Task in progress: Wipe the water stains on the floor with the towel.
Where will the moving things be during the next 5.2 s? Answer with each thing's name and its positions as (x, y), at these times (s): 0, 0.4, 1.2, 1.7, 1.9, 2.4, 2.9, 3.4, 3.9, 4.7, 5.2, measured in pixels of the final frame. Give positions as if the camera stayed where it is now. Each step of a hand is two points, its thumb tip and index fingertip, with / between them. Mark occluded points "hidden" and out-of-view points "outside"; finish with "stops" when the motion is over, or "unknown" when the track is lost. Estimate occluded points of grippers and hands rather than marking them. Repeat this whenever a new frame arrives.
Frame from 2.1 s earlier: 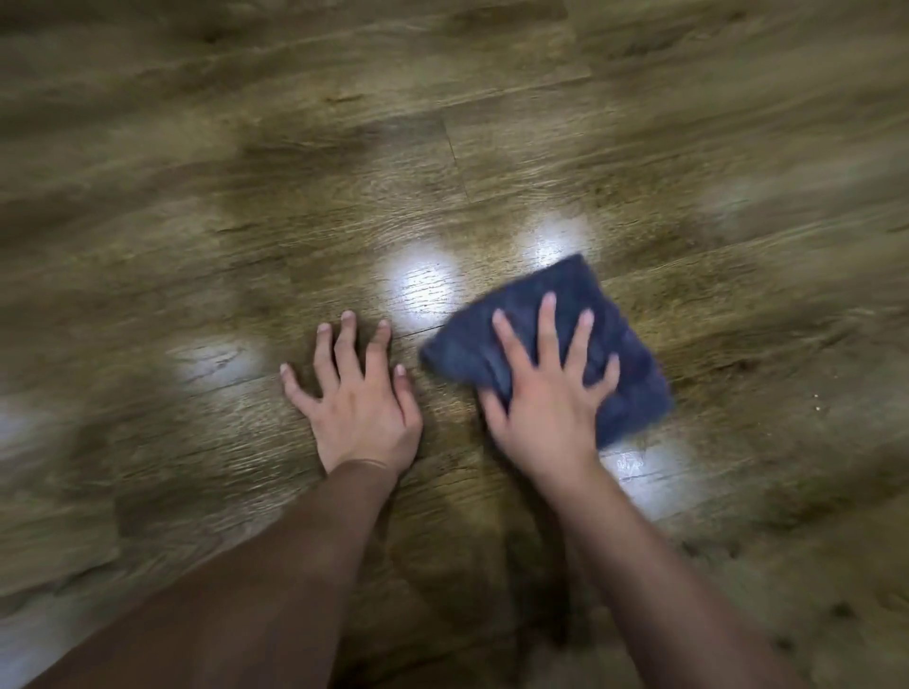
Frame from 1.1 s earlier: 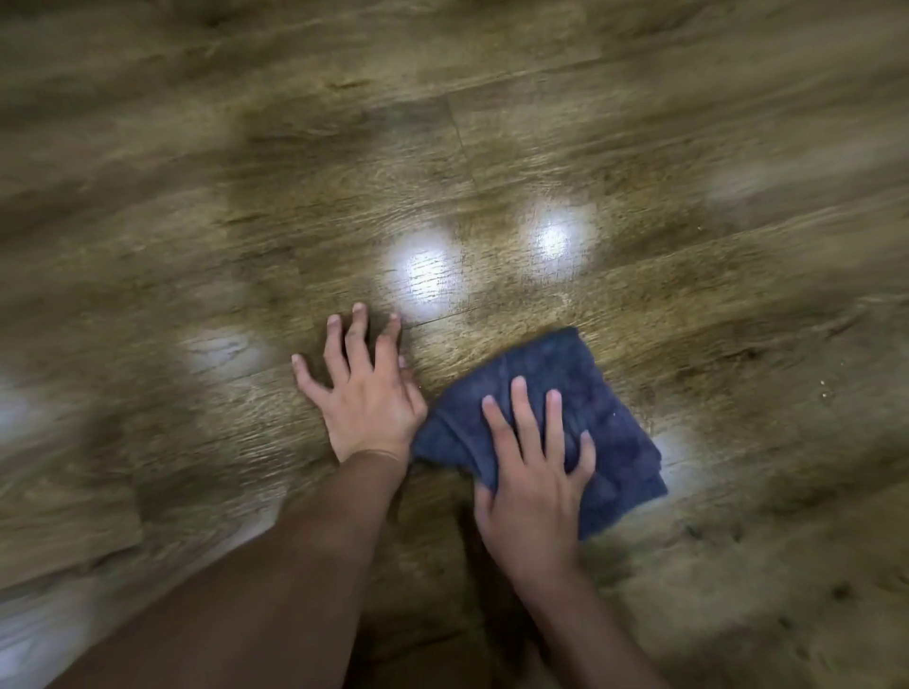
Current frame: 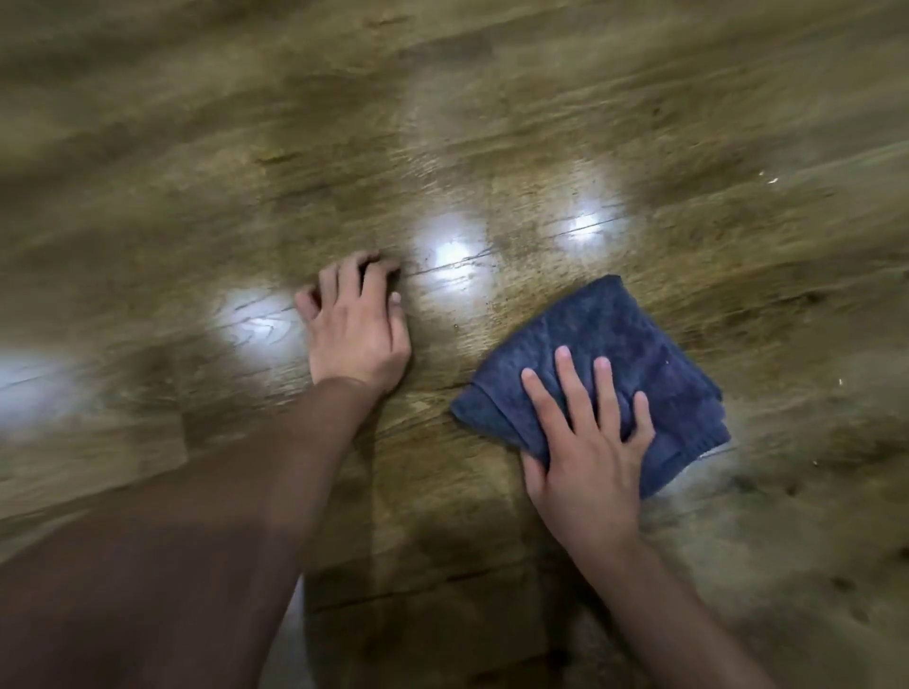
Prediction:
folded dark blue towel: (596, 386) (512, 169) (536, 306) (531, 221) (543, 368) (643, 298) (763, 123) (788, 55) (693, 227) (782, 163) (769, 212)
left hand: (392, 302)/(390, 272) (392, 314)/(390, 273) (387, 322)/(390, 283) (390, 322)/(385, 287) (390, 320)/(386, 283) (529, 200)/(540, 185) (562, 185)/(545, 144) (563, 186)/(546, 145) (552, 193)/(544, 145) (557, 187)/(544, 142) (562, 187)/(549, 141)
right hand: (530, 454)/(535, 375) (461, 208)/(452, 136) (483, 368)/(464, 295) (480, 291)/(469, 223) (486, 442)/(488, 360) (572, 340)/(598, 266) (687, 149)/(721, 83) (714, 73)/(750, 11) (616, 278)/(642, 198) (705, 209)/(730, 139) (699, 256)/(727, 182)

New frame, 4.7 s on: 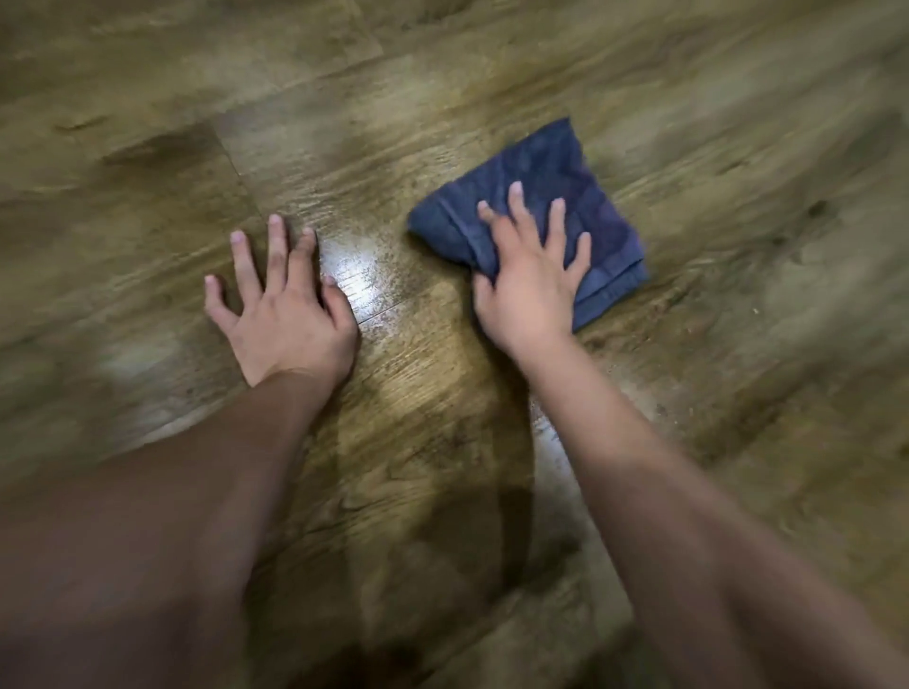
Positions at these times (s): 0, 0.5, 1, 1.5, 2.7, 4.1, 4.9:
folded dark blue towel: (534, 224) (535, 273) (525, 306) (556, 256) (558, 235) (604, 314) (625, 281)
left hand: (325, 284)/(303, 236) (330, 284)/(307, 235) (327, 282)/(302, 233) (331, 285)/(305, 232) (331, 287)/(302, 233) (429, 364)/(427, 308) (433, 367)/(429, 307)
right hand: (481, 277)/(485, 206) (487, 325)/(492, 249) (475, 375)/(476, 298) (503, 295)/(516, 228) (500, 260)/(518, 204) (543, 355)/(567, 292) (562, 267)/(601, 218)

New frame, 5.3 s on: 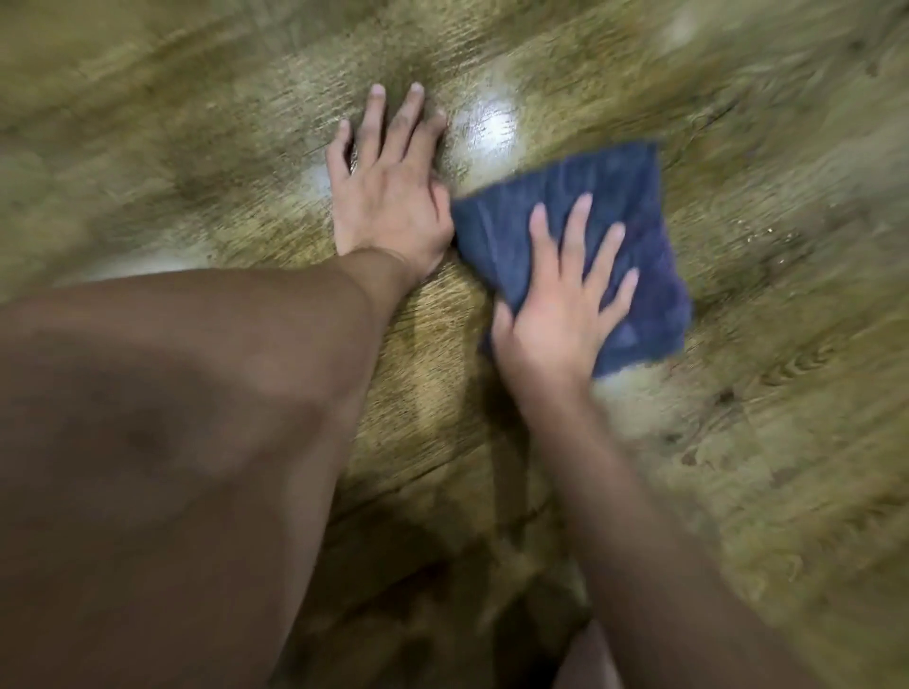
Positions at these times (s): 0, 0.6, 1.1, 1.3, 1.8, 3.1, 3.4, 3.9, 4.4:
folded dark blue towel: (579, 259) (665, 78) (567, 309) (574, 291) (663, 48) (604, 298) (698, 422) (718, 406) (690, 273)
left hand: (431, 176)/(431, 111) (433, 175)/(434, 110) (431, 177)/(431, 110) (430, 178)/(429, 110) (434, 173)/(431, 109) (445, 199)/(453, 146) (606, 332)/(586, 225) (584, 389)/(591, 225) (593, 398)/(569, 236)
right hand: (505, 302)/(545, 214) (591, 89)/(648, 16) (489, 354)/(530, 267) (499, 329)/(536, 241) (594, 70)/outside (530, 345)/(567, 267) (637, 464)/(667, 389) (632, 426)/(684, 361) (619, 305)/(655, 219)

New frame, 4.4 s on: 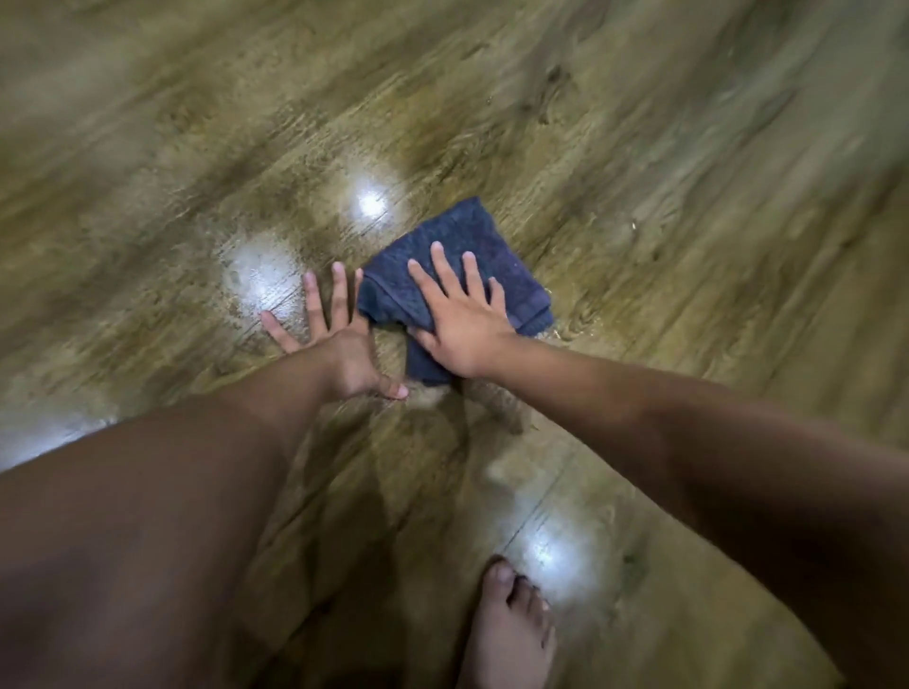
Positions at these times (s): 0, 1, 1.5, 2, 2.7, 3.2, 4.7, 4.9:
folded dark blue towel: (454, 288) (608, 397) (458, 269) (675, 390) (600, 365) (644, 387) (745, 365) (740, 362)
left hand: (413, 406)/(359, 286) (417, 407)/(365, 275) (421, 409)/(369, 284) (507, 372)/(473, 267) (514, 395)/(492, 262) (523, 400)/(497, 264) (511, 362)/(495, 264) (508, 337)/(494, 263)
right hand: (413, 327)/(416, 257) (573, 448)/(568, 386) (420, 320)/(416, 259) (635, 437)/(647, 384) (544, 397)/(573, 351) (593, 420)/(620, 375) (702, 391)/(724, 347) (691, 368)/(721, 334)

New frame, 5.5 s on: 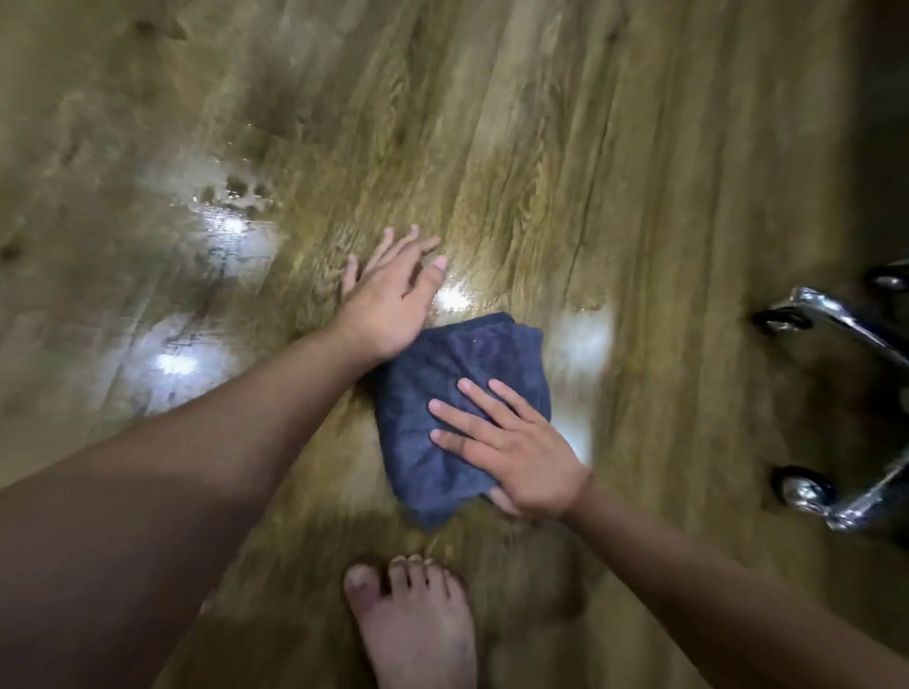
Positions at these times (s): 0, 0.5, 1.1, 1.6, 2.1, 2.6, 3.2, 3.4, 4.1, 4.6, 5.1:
folded dark blue towel: (462, 415) (627, 247) (453, 393) (438, 398) (478, 359) (591, 215) (475, 393) (495, 361) (588, 233) (414, 343) (221, 262)
left hand: (442, 256)/(442, 235) (434, 309)/(429, 248) (395, 273)/(427, 273) (360, 189)/(375, 240) (406, 309)/(403, 265) (422, 310)/(408, 259) (427, 287)/(408, 258) (430, 294)/(409, 260) (421, 364)/(401, 257) (37, 304)/(23, 293) (35, 317)/(26, 289)
right hand: (486, 480)/(438, 423) (587, 264)/(606, 215) (435, 473)/(407, 395) (500, 370)/(486, 348) (398, 411)/(438, 330) (543, 203)/(570, 169) (437, 462)/(427, 397) (468, 416)/(454, 359) (542, 229)/(565, 197) (362, 400)/(363, 338) (167, 335)/(144, 264)

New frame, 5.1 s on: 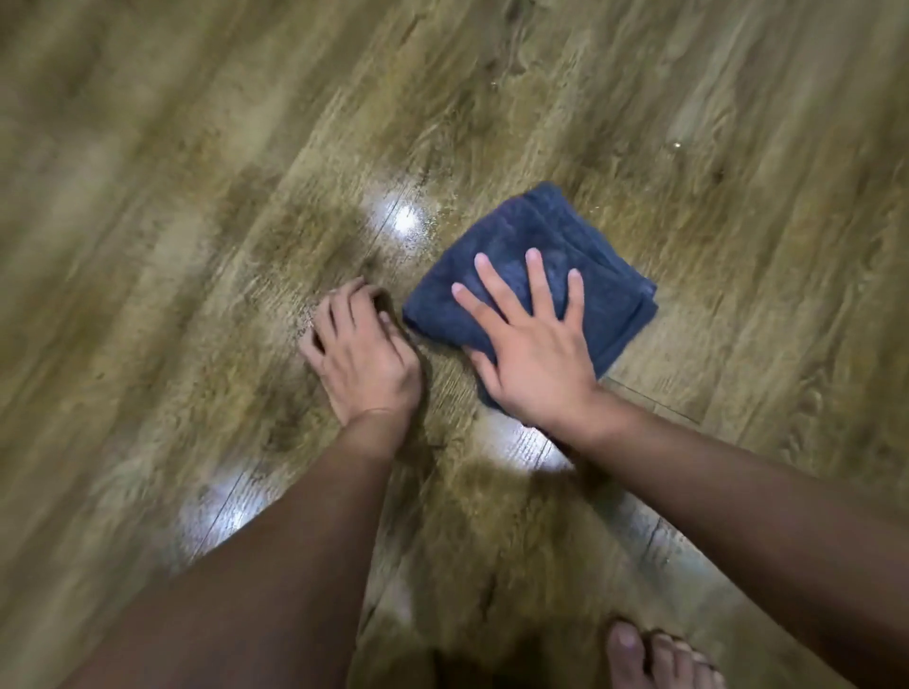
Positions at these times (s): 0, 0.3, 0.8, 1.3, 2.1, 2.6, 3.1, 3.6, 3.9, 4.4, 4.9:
folded dark blue towel: (533, 293) (489, 220) (592, 398) (606, 435) (599, 242) (620, 273) (663, 428) (666, 372) (716, 305) (797, 184) (790, 146)
left hand: (385, 323)/(379, 296) (387, 324)/(371, 294) (392, 317)/(375, 298) (451, 285)/(431, 263) (477, 294)/(464, 254) (475, 292)/(467, 256) (477, 291)/(466, 256) (485, 273)/(459, 253) (586, 207)/(553, 176) (589, 203)/(545, 170) (584, 208)/(546, 169)
right hand: (472, 352)/(466, 286) (425, 268)/(424, 210) (561, 490)/(545, 418) (564, 536)/(558, 456) (529, 265)/(546, 190) (562, 348)/(564, 263) (614, 519)/(607, 419) (594, 424)/(606, 333) (646, 345)/(661, 262) (722, 190)/(765, 122) (709, 182)/(742, 112)

